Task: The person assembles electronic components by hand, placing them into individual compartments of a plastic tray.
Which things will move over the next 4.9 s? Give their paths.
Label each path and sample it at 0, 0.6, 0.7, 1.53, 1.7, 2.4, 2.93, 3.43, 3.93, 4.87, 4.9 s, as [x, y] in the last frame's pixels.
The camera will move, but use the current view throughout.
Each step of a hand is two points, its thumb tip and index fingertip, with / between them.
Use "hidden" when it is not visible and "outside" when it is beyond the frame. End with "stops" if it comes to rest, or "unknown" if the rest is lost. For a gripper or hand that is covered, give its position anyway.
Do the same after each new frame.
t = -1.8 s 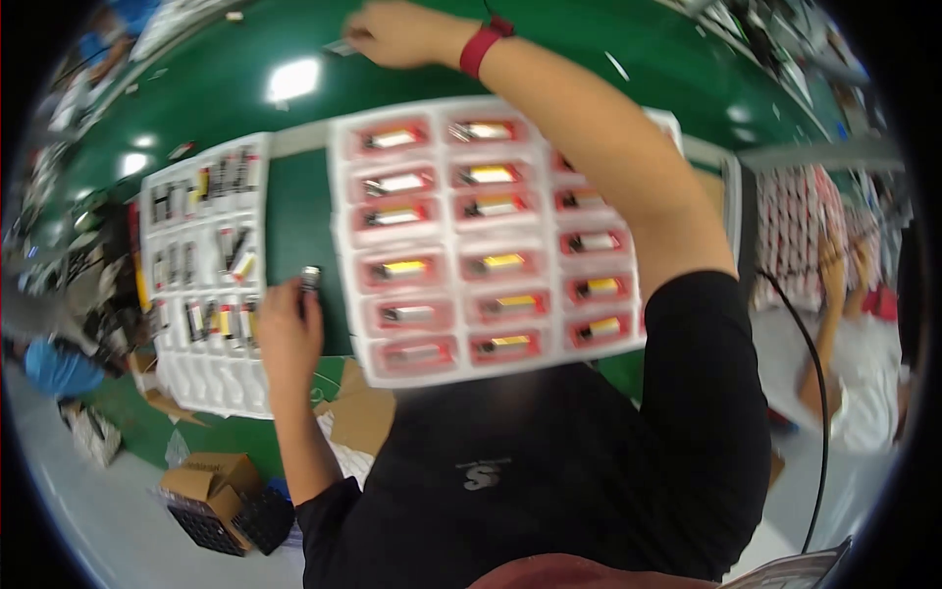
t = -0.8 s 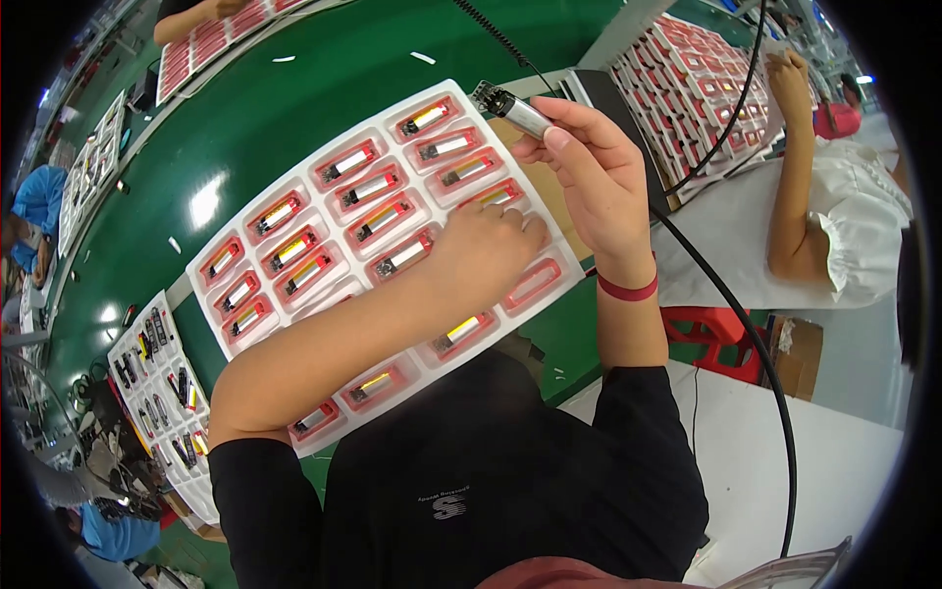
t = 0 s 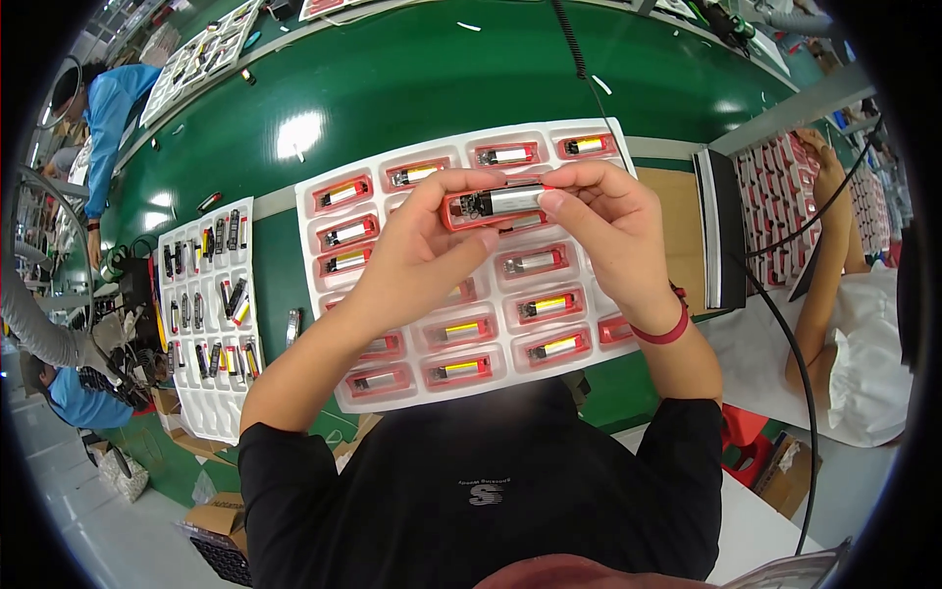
silver battery module with black circuit board: [503, 200] [507, 209] [507, 210] [516, 211] [515, 213] [516, 220] [562, 250] [596, 273] [622, 292] [621, 281] [621, 281]
red plastic casing: [493, 208] [501, 212] [502, 212] [515, 211] [513, 214] [517, 222] [519, 218] [506, 234] [622, 294] [609, 281] [609, 281]
silver battery module with red end: [209, 202] [209, 202] [209, 202] [209, 202] [209, 202] [209, 202] [209, 202] [209, 202] [269, 170] [578, 260] [582, 266]
left hand: [493, 234]/[497, 178] [502, 236]/[506, 181] [501, 237]/[508, 183] [509, 235]/[522, 184] [510, 237]/[522, 186] [507, 249]/[523, 198] [505, 242]/[523, 201] [473, 247]/[503, 202] [270, 167]/[268, 138] [567, 264]/[581, 244] [569, 277]/[585, 251]
right hand: [549, 204]/[544, 182] [546, 215]/[544, 194] [545, 216]/[543, 196] [554, 213]/[551, 195] [557, 213]/[553, 196] [552, 220]/[548, 199] [551, 221]/[547, 172] [555, 243]/[545, 211] [651, 287]/[653, 276] [611, 266]/[605, 251] [615, 267]/[609, 254]

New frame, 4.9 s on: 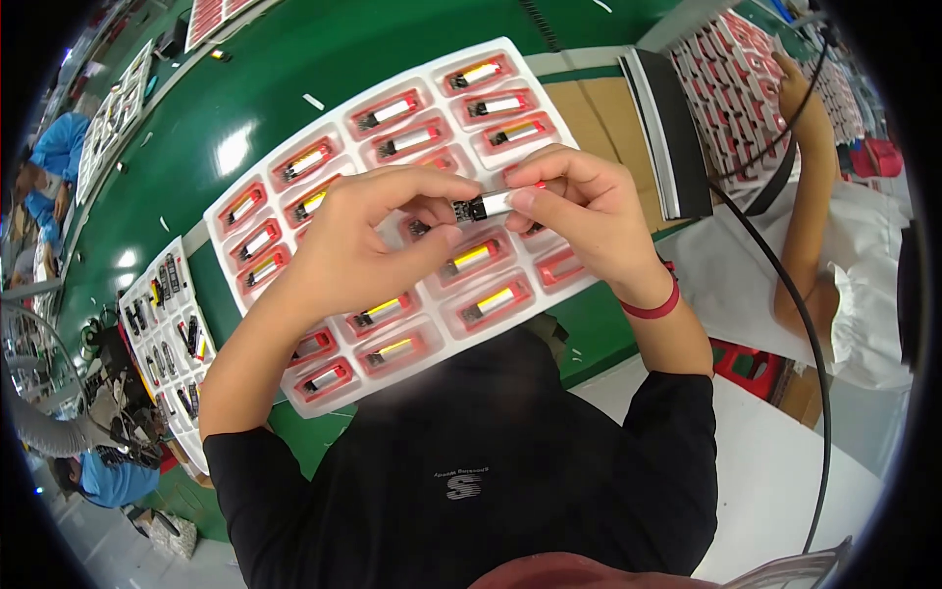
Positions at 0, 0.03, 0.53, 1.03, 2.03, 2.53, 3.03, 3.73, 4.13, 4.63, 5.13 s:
silver battery module with black circuit board: [430, 222] [430, 222] [430, 222] [430, 222] [430, 222] [430, 222] [430, 222] [540, 230] [536, 222] [488, 101] [336, 24]
red plastic casing: [430, 224] [430, 224] [430, 224] [430, 224] [430, 224] [430, 224] [430, 224] [540, 230] [535, 222] [488, 101] [336, 24]
silver battery module with red end: [493, 203] [504, 208] [628, 142] [603, 134] hidden hidden [575, 258] [556, 292] [553, 285] [509, 162] [350, 53]
red plastic casing: [561, 267] [561, 267] [600, 248] [506, 197] [443, 168] [463, 206] [577, 258] [564, 284] [561, 278] [522, 163] [356, 53]
white tray of assembled red units: [400, 228] [400, 228] [400, 228] [400, 228] [400, 228] [400, 228] [400, 228] [402, 236] [391, 239] [331, 150] [252, 75]
left hand: [457, 214]/[474, 185] [468, 227]/[481, 192] [578, 274]/[586, 255] [490, 226]/[514, 169] [434, 192]/[449, 147] [434, 230]/[452, 176] [239, 278]/[222, 236] [250, 319]/[226, 271] [239, 315]/[217, 268] [177, 248]/[166, 203] [158, 148]/[148, 126]
right hand: [523, 200]/[511, 185] [528, 201]/[518, 187] [630, 152]/[628, 135] [633, 153]/[624, 121] [491, 168]/[483, 132] [513, 203]/[498, 172] [605, 250]/[591, 238] [596, 160]/[578, 138] [603, 138]/[582, 117] [571, 43]/[546, 27] outside

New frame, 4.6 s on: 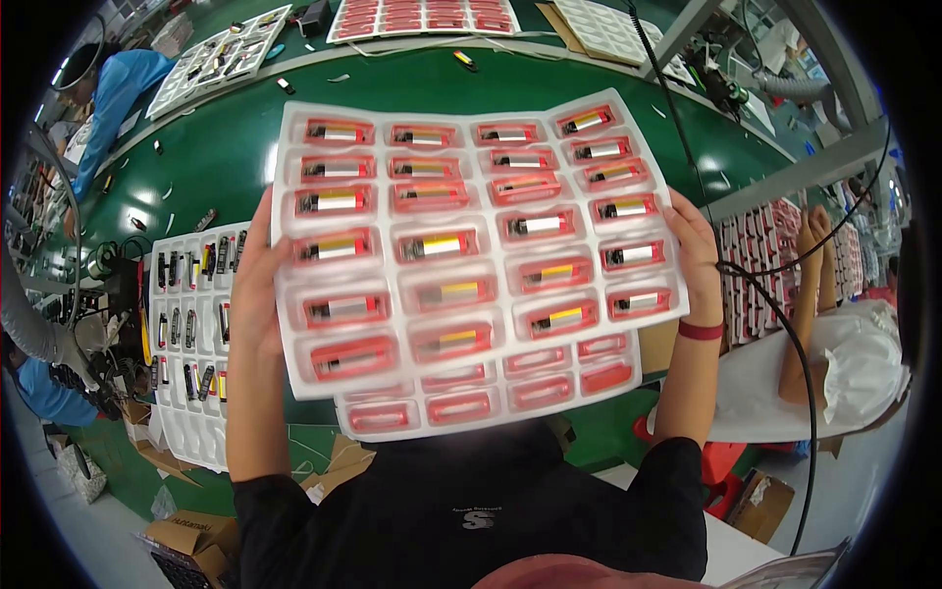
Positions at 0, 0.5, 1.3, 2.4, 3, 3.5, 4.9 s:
silver battery module with black circuit board: [633, 255] [494, 106] hidden [562, 170] stops
red plastic casing: [633, 255] [494, 106] hidden [562, 170] stops
silver battery module with red end: [639, 303] [499, 139] hidden [571, 192] stops
red plastic casing: [639, 303] [499, 139] hidden [571, 192] stops
white tray of assembled red units: [483, 228] [391, 106] [471, 116] [491, 142] stops
silver battery module with red end: [138, 224] [138, 224] hidden [393, 237] [421, 211] [421, 206] [430, 216]
red plastic casing: hidden [354, 243] [354, 243] hidden [361, 235] [352, 204] [399, 220]
left hand: [294, 239]/[286, 185] [269, 120]/[265, 92] [312, 154]/[314, 141] [383, 229]/[384, 191] [361, 243]/[356, 225] [351, 216]/[361, 176] [409, 239]/[428, 194]
right hand: [667, 208]/[652, 188] [532, 81]/[521, 69] [597, 117]/[590, 112] [405, 240]/[385, 209] [448, 193]/[436, 184] [465, 188]/[451, 177] [477, 211]/[469, 196]

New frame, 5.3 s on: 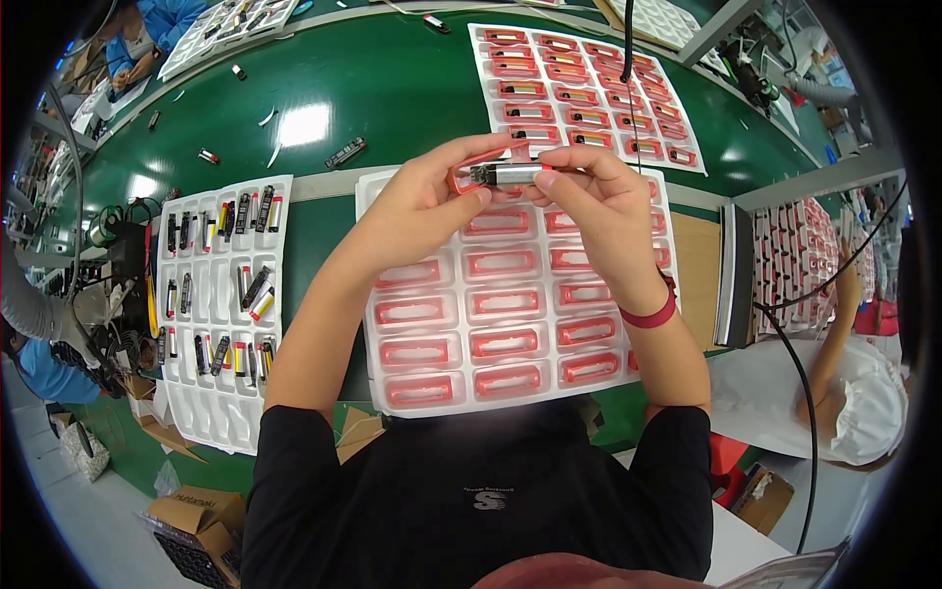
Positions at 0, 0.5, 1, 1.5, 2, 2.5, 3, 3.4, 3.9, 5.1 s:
silver battery module with red end: [508, 174] [502, 178] [503, 173] [451, 154] [408, 141] [398, 191] [398, 191] hidden hidden hidden
red plastic casing: [486, 172] [497, 176] [502, 173] [464, 137] [413, 140] [398, 191] [398, 191] hidden hidden hidden
silver battery module with red end: [344, 152] [344, 152] [344, 152] [385, 148] [407, 147] [420, 146] [500, 129] [537, 173] [488, 172] [490, 173]
red plastic casing: [404, 235] [404, 235] [404, 235] [404, 235] [404, 235] [419, 229] [398, 144] [460, 151] [482, 173] [488, 175]
left hand: [490, 196]/[512, 137] [499, 204]/[516, 149] [495, 181]/[520, 147] [444, 150]/[462, 112] [389, 147]/[403, 112] [407, 240]/[412, 219] [385, 147]/[402, 106] [446, 172]/[469, 128] [480, 192]/[503, 138] [488, 192]/[508, 152]
right hand: [549, 178]/[541, 157] [539, 181]/[536, 159] [545, 166]/[550, 131] [509, 143]/[502, 112] [445, 144]/[438, 130] [429, 144]/[418, 132] [492, 144]/[507, 130] [547, 185]/[547, 180] [532, 186]/[519, 169] [537, 195]/[524, 192]

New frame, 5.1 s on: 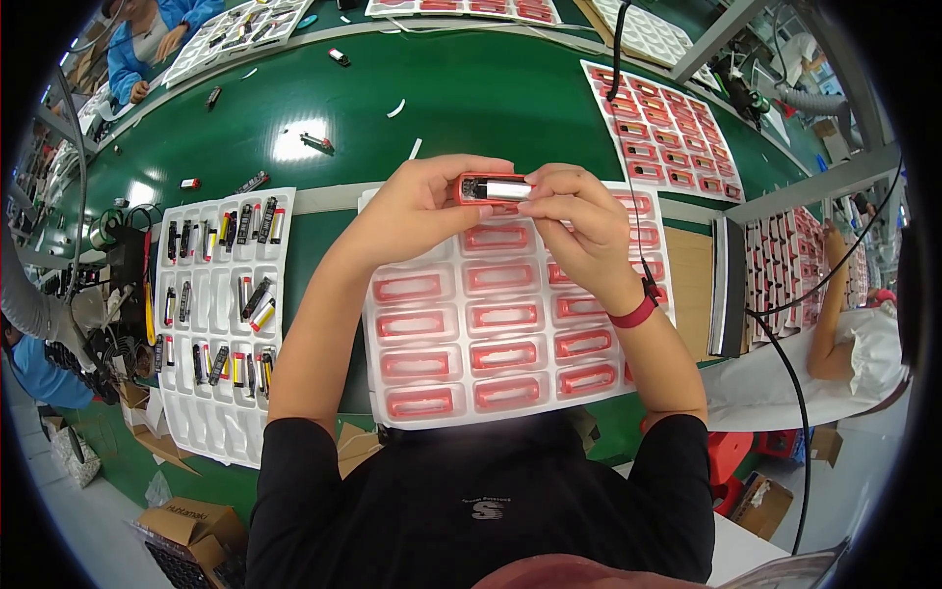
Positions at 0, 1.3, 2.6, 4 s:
silver battery module with red end: [497, 188] [502, 194] hidden [414, 243]
red plastic casing: [492, 191] [506, 195] [496, 201] [414, 243]
yellow and silver battery module: [316, 141] [316, 141] [316, 141] [528, 166]
red plastic casing: [408, 286] [408, 286] [408, 286] [419, 151]
left hand: [491, 208]/[511, 169] [490, 215]/[513, 171] [470, 214]/[490, 143] [408, 147]/[423, 124]
right hand: [538, 211]/[526, 208] [532, 202]/[527, 168] [533, 221]/[520, 177] [517, 180]/[519, 159]

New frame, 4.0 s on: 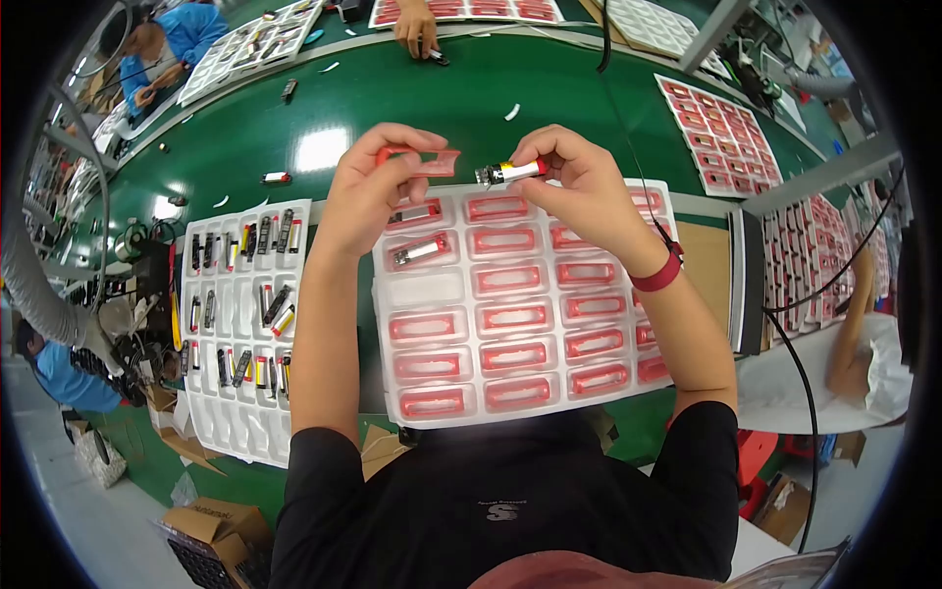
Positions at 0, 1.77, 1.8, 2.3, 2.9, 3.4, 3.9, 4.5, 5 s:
red plastic casing: [419, 162] [506, 194] [506, 194] [511, 190] [508, 179] [520, 185] [518, 188] [526, 206] [514, 184]
left hand: [409, 159]/[422, 136] [475, 187]/[524, 170] [474, 188]/[524, 170] [496, 189]/[525, 167] [491, 194]/[503, 171] [491, 193]/[506, 168] [485, 197]/[504, 170] [498, 216]/[519, 187] [506, 197]/[518, 160]
right hand: [518, 185]/[518, 164] [548, 207]/[544, 191] [547, 207]/[543, 191] [550, 208]/[536, 189] [536, 199]/[533, 169] [543, 200]/[540, 169] [549, 200]/[534, 170] [561, 223]/[546, 193] [526, 202]/[530, 173]

